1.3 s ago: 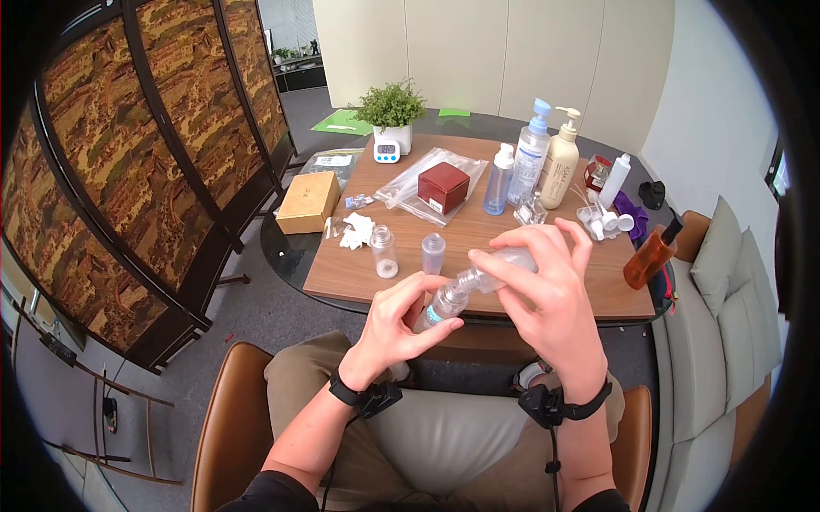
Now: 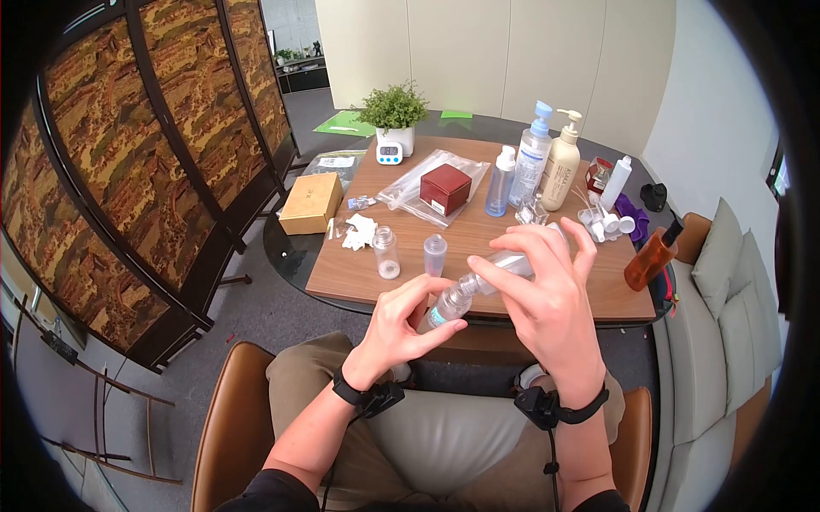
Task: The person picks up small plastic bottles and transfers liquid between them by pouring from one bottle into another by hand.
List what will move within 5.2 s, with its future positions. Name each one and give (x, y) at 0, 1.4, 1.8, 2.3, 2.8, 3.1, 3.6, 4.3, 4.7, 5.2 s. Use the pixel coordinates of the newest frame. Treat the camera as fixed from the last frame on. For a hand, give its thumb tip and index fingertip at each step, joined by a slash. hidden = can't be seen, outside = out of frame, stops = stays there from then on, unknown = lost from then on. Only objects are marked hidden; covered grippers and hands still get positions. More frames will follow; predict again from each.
clear bottle with teal label: (446, 307) (449, 307) (447, 308) (443, 308) (426, 303) (422, 300) (416, 297) (429, 290) (435, 285) (452, 272)
clear plastic bottle: (507, 266) (510, 266) (509, 267) (492, 279) (585, 234) (614, 246) (595, 267) stops
left hand: (461, 327)/(449, 286) (462, 328)/(450, 288) (462, 328)/(450, 287) (460, 323)/(448, 285) (431, 309)/(429, 268) (424, 306)/(421, 265) (425, 304)/(416, 265) (445, 305)/(429, 269) (444, 307)/(431, 258) (399, 263)/(359, 230)
right hand: (508, 286)/(479, 260) (509, 287)/(479, 262) (508, 289)/(479, 262) (496, 294)/(488, 256) (578, 231)/(590, 210) (603, 241)/(617, 231) (589, 266)/(601, 253) (433, 310)/(443, 269) (424, 290)/(439, 255) (437, 272)/(454, 245)

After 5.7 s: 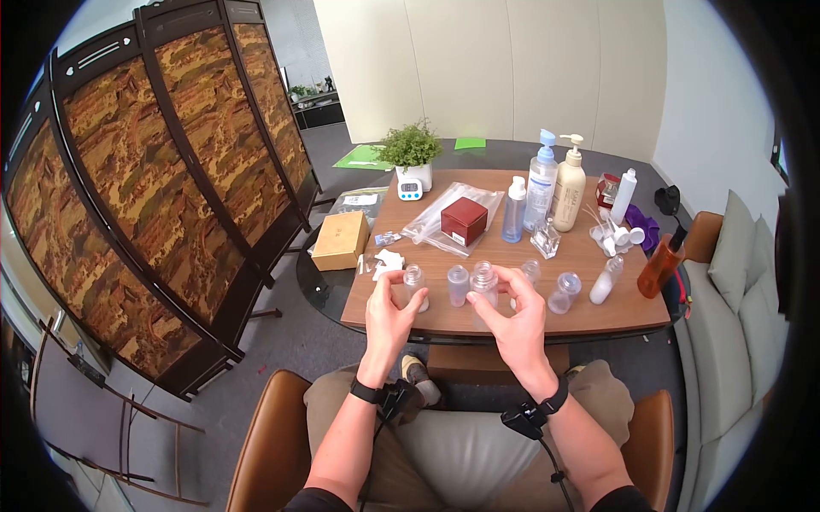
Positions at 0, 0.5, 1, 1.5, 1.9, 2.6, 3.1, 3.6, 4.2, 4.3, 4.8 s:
clear bottle with teal label: (483, 294) (512, 298) (508, 300) (509, 299) (508, 300) (508, 300) (508, 299) (508, 299) (512, 298) stops
clear plastic bottle: (415, 287) (451, 318) (460, 323) stops
left hand: (423, 293)/(399, 273) (460, 329)/(452, 300) (470, 337)/(466, 305) stops
right hand: (470, 298)/(482, 270) (498, 312)/(503, 275) (503, 315)/(494, 284) (506, 314)/(492, 286) stops

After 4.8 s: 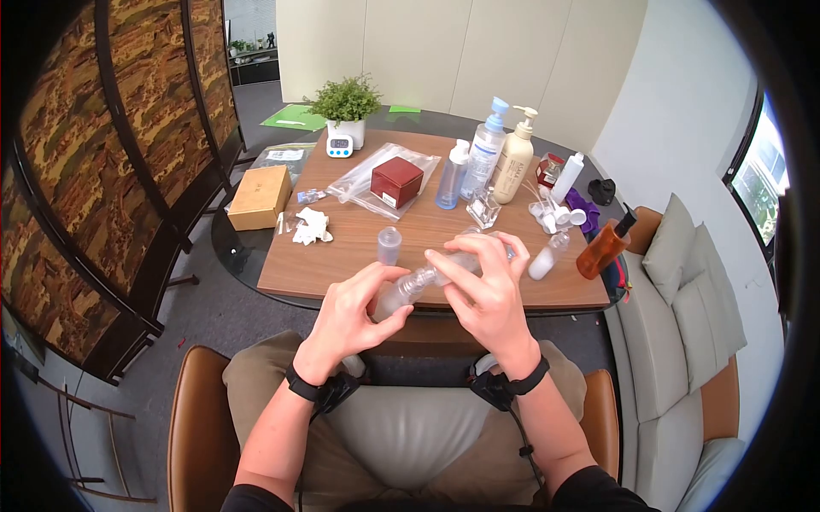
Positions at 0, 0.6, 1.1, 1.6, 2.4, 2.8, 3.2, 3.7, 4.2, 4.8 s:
clear bottle with teal label: (459, 265) (463, 262) (461, 263) (460, 262) (461, 261) (457, 267) (485, 245) (581, 262) stops
clear plastic bottle: (396, 294) (397, 295) (397, 297) (396, 299) (395, 297) (396, 295) (383, 278) (354, 268) (353, 267) (359, 272)
left hand: (407, 310)/(404, 275) (408, 311)/(406, 275) (408, 312)/(407, 276) (407, 312)/(407, 276) (407, 312)/(407, 276) (405, 310)/(406, 274) (389, 294)/(381, 259) (360, 273)/(347, 241) (359, 273)/(344, 240) (366, 277)/(349, 242)
right hand: (449, 283)/(431, 255) (450, 281)/(429, 255) (451, 281)/(428, 258) (454, 281)/(427, 259) (453, 280)/(427, 258) (450, 284)/(432, 253) (475, 258)/(493, 221) (581, 251)/(594, 250) (583, 252)/(602, 242) (547, 251)/(566, 240)

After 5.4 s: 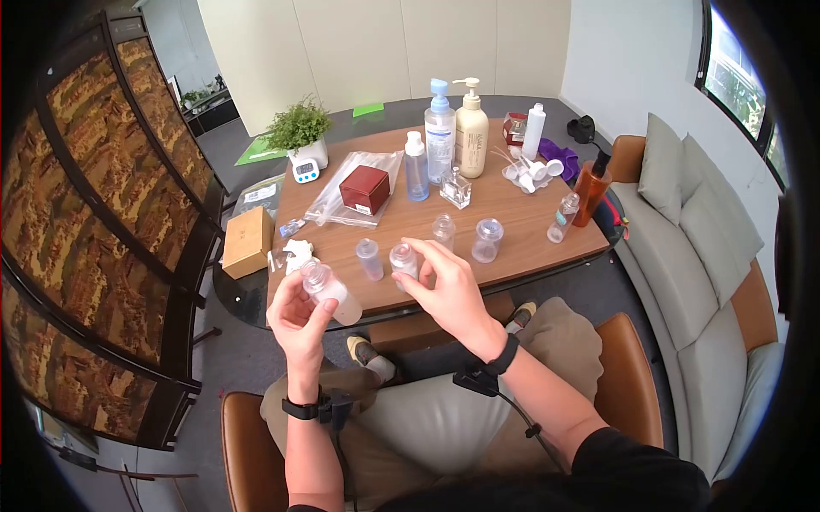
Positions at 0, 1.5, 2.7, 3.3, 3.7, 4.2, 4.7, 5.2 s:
clear plastic bottle: (405, 266) (484, 213) (441, 251) (447, 253) stops
clear plastic bottle: (331, 293) (404, 266) (401, 290) (404, 293) stops
left hand: (333, 301)/(312, 266) (401, 280)/(378, 253) (418, 303)/(399, 276) (421, 305)/(402, 277) stops
right hand: (400, 278)/(407, 240) (471, 236)/(487, 199) (454, 266)/(433, 237) (463, 263)/(436, 238) (468, 262)/(436, 239) stops

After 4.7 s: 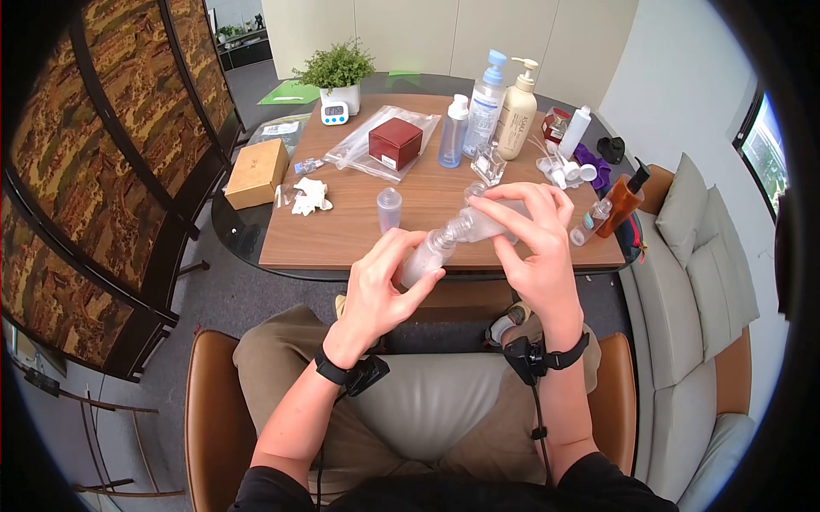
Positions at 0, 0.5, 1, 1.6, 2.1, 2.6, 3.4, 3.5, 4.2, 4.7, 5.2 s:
clear plastic bottle: (487, 221) (489, 221) (492, 221) (495, 221) (497, 221) (492, 210) (440, 181) (431, 181) (365, 161) (354, 158) (383, 157)
clear plastic bottle: (427, 257) (428, 258) (430, 259) (432, 261) (436, 264) (435, 261) (400, 248) (395, 246) (361, 240) stops
left hand: (439, 274)/(427, 240) (441, 274)/(429, 240) (441, 275)/(430, 242) (443, 276)/(434, 242) (447, 281)/(437, 247) (447, 282)/(435, 249) (416, 274)/(400, 232) (410, 273)/(394, 231) (377, 266)/(361, 224) stops
right hand: (503, 237)/(476, 202) (505, 236)/(475, 205) (505, 234)/(476, 205) (508, 233)/(478, 206) (508, 234)/(477, 209) (506, 228)/(465, 204) (462, 205)/(394, 178) (454, 204)/(382, 176) (408, 184)/(328, 170) (396, 180)/(321, 168) (411, 177)/(342, 161)

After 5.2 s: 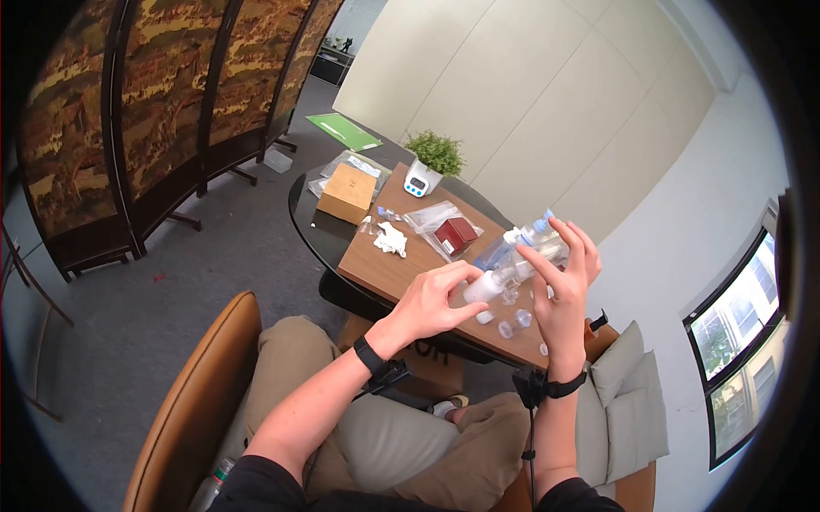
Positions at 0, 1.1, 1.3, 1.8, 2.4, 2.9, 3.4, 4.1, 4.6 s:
clear plastic bottle: (538, 260) (542, 328) (535, 332) (554, 326) stops
clear plastic bottle: (482, 289) (467, 311) (467, 311) (472, 308) (505, 312) (513, 311) stops
small frosted bottle: (459, 279) (459, 279) (459, 279) (459, 279) (459, 279) (463, 303) (476, 313) stops
left hand: (484, 307)/(479, 281) (469, 326)/(469, 303) (468, 324)/(469, 296) (473, 320)/(467, 294) (457, 292)/(447, 259) (466, 315)/(465, 289) (479, 329)/(483, 303) stops
right hand: (539, 274)/(521, 251) (539, 328)/(552, 326) (529, 335)/(543, 334) (516, 317)/(525, 309) (499, 311)/(509, 300) (503, 317)/(514, 303) (502, 324)/(515, 302) stops

